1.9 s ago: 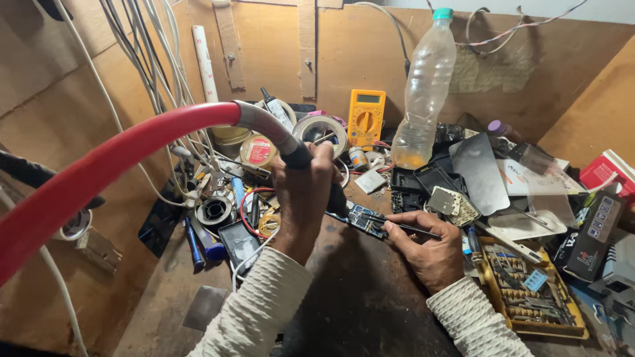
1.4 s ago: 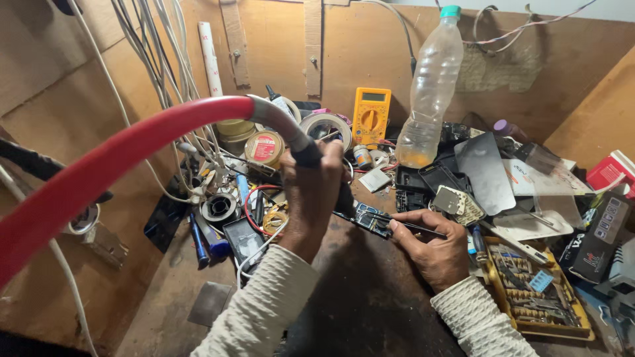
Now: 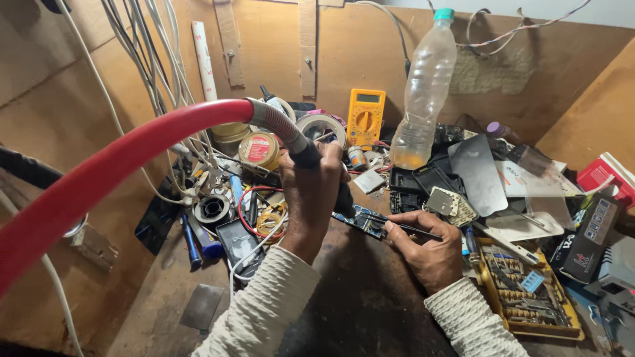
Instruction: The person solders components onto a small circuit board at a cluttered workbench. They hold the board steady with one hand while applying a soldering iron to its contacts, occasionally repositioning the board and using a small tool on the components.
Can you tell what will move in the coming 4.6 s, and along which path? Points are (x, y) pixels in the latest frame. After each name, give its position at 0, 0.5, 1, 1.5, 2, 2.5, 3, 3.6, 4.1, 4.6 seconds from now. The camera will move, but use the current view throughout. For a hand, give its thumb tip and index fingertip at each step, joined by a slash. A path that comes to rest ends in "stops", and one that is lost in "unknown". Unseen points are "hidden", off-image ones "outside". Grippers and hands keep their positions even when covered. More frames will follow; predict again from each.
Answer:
hot air gun with red hose: (307, 155) (303, 153) (298, 148) (293, 148) (294, 150) (300, 154) (306, 155) (300, 151) (294, 148) (294, 152)
left hand: (335, 144)/(339, 162) (332, 142)/(337, 161) (328, 140)/(334, 157) (324, 139)/(327, 158) (325, 143)/(330, 160) (329, 143)/(333, 163) (334, 145)/(339, 164) (327, 140)/(332, 160) stops

